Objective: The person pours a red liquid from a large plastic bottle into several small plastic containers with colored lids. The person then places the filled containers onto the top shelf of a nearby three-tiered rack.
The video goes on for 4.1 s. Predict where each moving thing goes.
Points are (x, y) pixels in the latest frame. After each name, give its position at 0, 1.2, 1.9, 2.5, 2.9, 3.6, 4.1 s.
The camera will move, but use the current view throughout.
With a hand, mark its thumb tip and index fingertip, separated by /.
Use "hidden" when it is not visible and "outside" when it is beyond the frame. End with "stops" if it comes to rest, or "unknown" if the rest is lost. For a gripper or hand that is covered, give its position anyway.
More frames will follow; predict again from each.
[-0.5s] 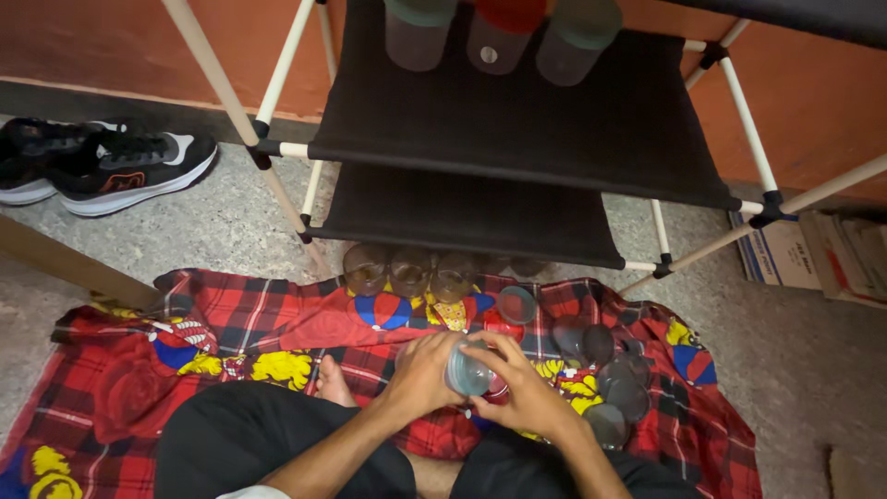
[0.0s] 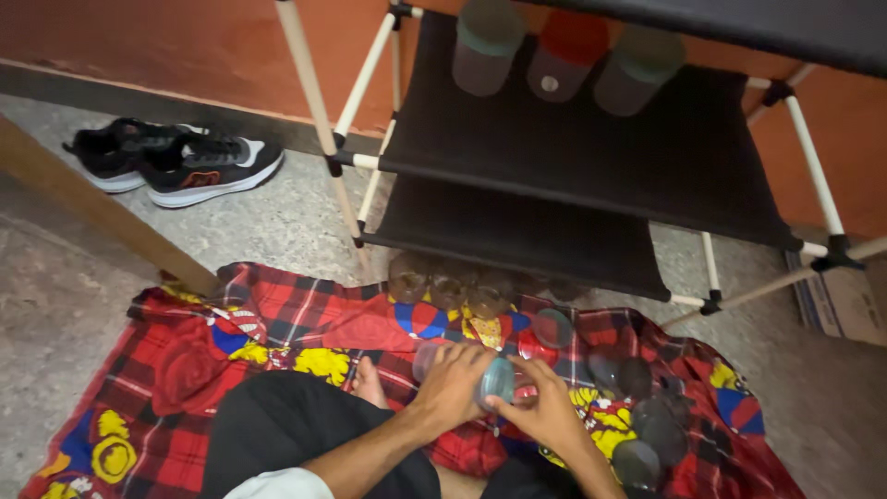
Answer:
right hand: (490, 401)/(508, 357) (481, 426)/(489, 356) (489, 407)/(503, 357) (487, 394)/(511, 387) (494, 418)/(493, 357) (489, 412)/(505, 366) (495, 388)/(508, 374)

